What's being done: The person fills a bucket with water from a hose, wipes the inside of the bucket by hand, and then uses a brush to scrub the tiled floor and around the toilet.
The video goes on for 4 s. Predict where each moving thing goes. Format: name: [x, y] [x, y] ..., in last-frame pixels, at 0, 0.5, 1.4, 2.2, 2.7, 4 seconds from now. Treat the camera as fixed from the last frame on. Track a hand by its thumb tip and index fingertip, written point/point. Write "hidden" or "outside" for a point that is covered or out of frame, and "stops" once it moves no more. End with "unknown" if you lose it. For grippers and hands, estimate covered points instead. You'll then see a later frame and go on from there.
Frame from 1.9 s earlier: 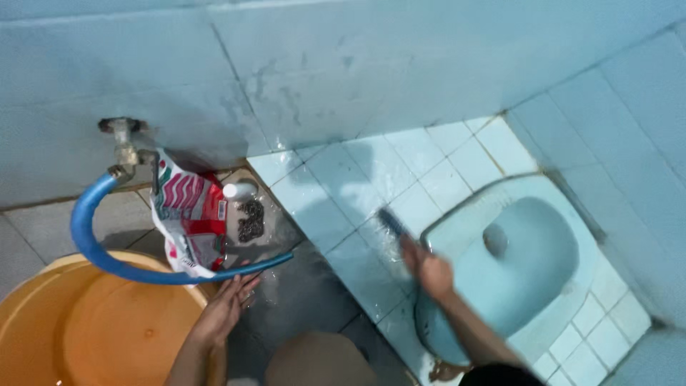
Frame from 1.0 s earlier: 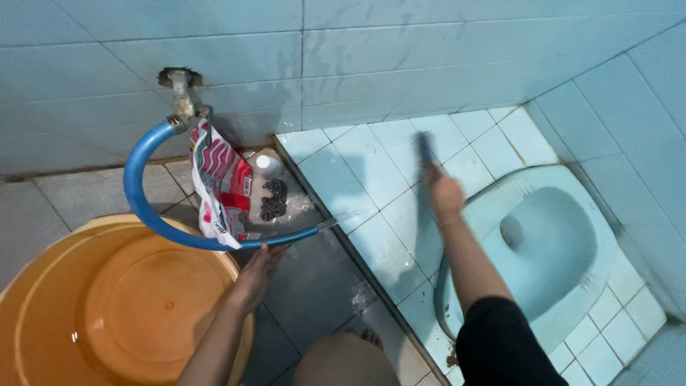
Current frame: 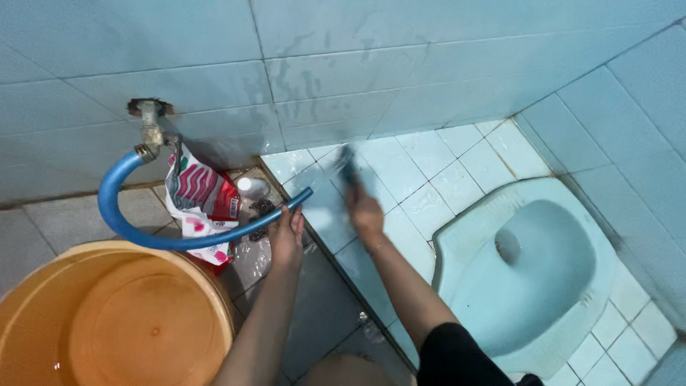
blue water hose: [150, 240] [154, 249] [129, 250] [135, 250] [137, 226] [174, 254]
dark blue scrub brush: [350, 176] [400, 216] [413, 318] [420, 277] [399, 322] outside
black plastic stool: [530, 381] [530, 381] [530, 381] [530, 381] [530, 381] outside
left hand: [284, 206]/[286, 204] [286, 232]/[287, 226] [287, 246]/[294, 240] [292, 253]/[303, 248] [306, 264]/[301, 263] [436, 350]/[433, 340]
right hand: [349, 192]/[357, 176] [396, 238]/[407, 218] [408, 335]/[421, 317] [407, 297]/[417, 280] [398, 344]/[411, 322] outside

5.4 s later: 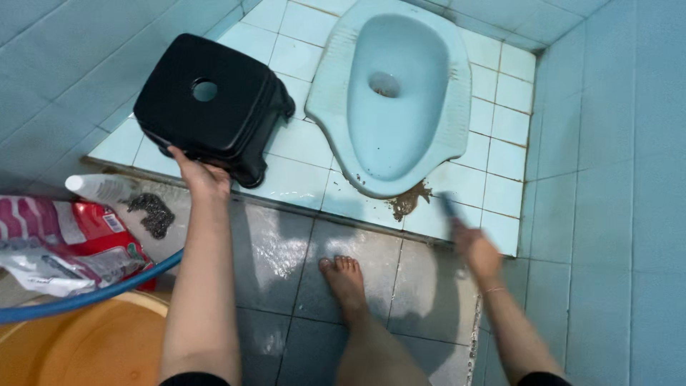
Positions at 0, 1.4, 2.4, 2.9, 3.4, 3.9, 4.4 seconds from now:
dark blue scrub brush: [453, 218] [458, 225] [497, 52] [547, 69] [525, 105] [560, 138] [579, 198]
black plastic stool: [212, 107] [221, 104] [204, 120] stops
left hand: [170, 147]/[194, 133] [210, 148]/[189, 156] [470, 112]/[487, 94] [478, 118]/[492, 102] [463, 125]/[474, 115] [447, 152]/[456, 142] [436, 179]/[445, 171]
right hand: [456, 226]/[453, 221] [458, 244]/[466, 218] [494, 60]/[502, 54] [537, 82]/[554, 75] [520, 118]/[532, 107] [552, 138]/[562, 118] [563, 195]/[572, 179]

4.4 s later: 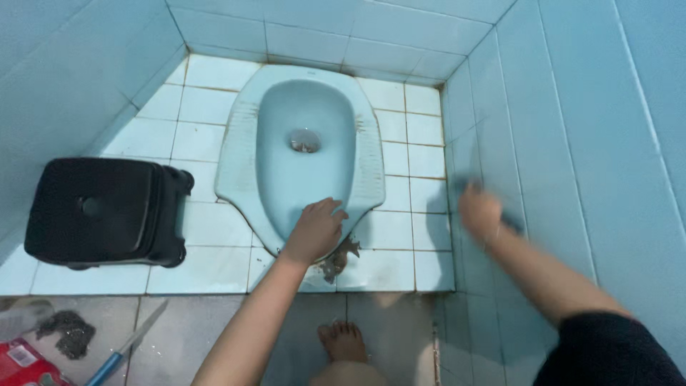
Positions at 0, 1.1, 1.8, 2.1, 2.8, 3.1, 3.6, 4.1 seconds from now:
blue water hose: [103, 372] [103, 372] [103, 372] [103, 372] outside outside outside outside
dark blue scrub brush: [485, 204] [424, 346] [435, 319] [418, 323] [233, 342] [209, 343] outside [246, 379]
left hand: [336, 227]/[344, 217] [346, 315]/[357, 302] [330, 323]/[340, 311] [325, 325]/[333, 313] [113, 380]/[110, 359] outside outside outside
right hand: [470, 204]/[474, 186] [422, 367]/[433, 343] [436, 347]/[445, 319] [418, 348]/[427, 320] [238, 354]/[248, 361] [227, 362]/[213, 335] outside [242, 367]/[248, 354]

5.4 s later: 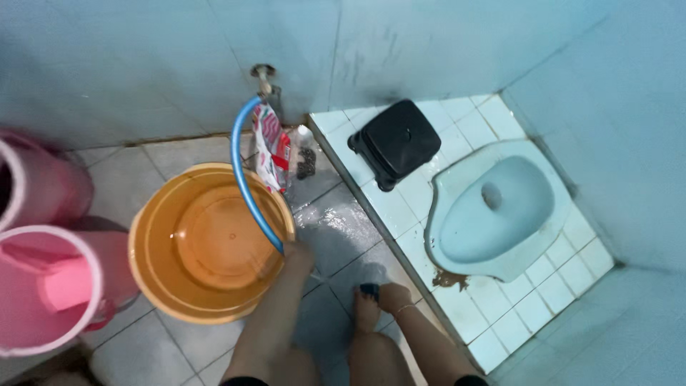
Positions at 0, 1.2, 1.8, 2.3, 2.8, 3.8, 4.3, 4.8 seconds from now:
blue water hose: [239, 180] [275, 190] [271, 180] [282, 193] [263, 186] [286, 201] [282, 198] [268, 176]
dark blue scrub brush: [377, 294] [425, 325] [426, 327] [446, 309] [544, 319] [559, 310] stops
left hand: [306, 256]/[304, 251] [359, 252]/[350, 243] [369, 234]/[358, 229] [355, 269]/[348, 260] [364, 261]/[355, 251] [338, 284]/[338, 285] [317, 306]/[319, 302] [310, 314]/[310, 314]
right hand: [379, 299]/[383, 298] [433, 345]/[429, 328] [431, 346]/[430, 330] [450, 319]/[451, 309] [527, 332]/[526, 328] [337, 260]/[339, 259] [307, 256]/[308, 252] [272, 243]/[266, 232]

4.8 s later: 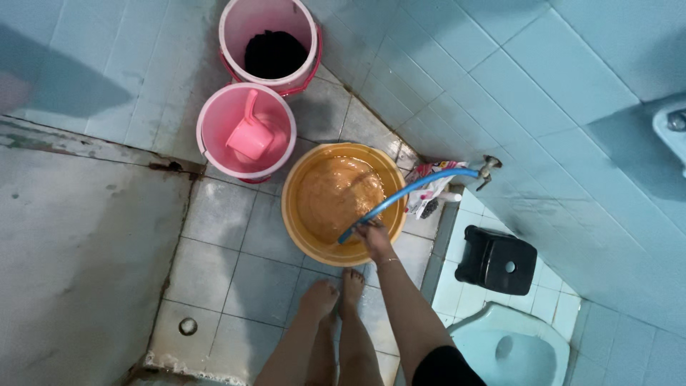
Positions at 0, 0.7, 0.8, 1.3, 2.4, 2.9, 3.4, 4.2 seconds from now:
blue water hose: [405, 191] [416, 179] stops
red and white detergent bag: [431, 187] [431, 187] [427, 183] [430, 194] [649, 383] [641, 346] outside outside
left hand: [336, 291]/[333, 290] [362, 243]/[362, 241] [367, 232]/[365, 232] [383, 244]/[377, 238] [493, 329]/[484, 320] [506, 313]/[496, 305] [519, 322]/[515, 307] [399, 299]/[386, 231]
right hand: [360, 227]/[363, 216] [401, 224]/[412, 212] [402, 209]/[413, 197] [406, 226]/[410, 219] outside [615, 339]/[615, 329] [553, 354]/[580, 324] outside/[513, 376]

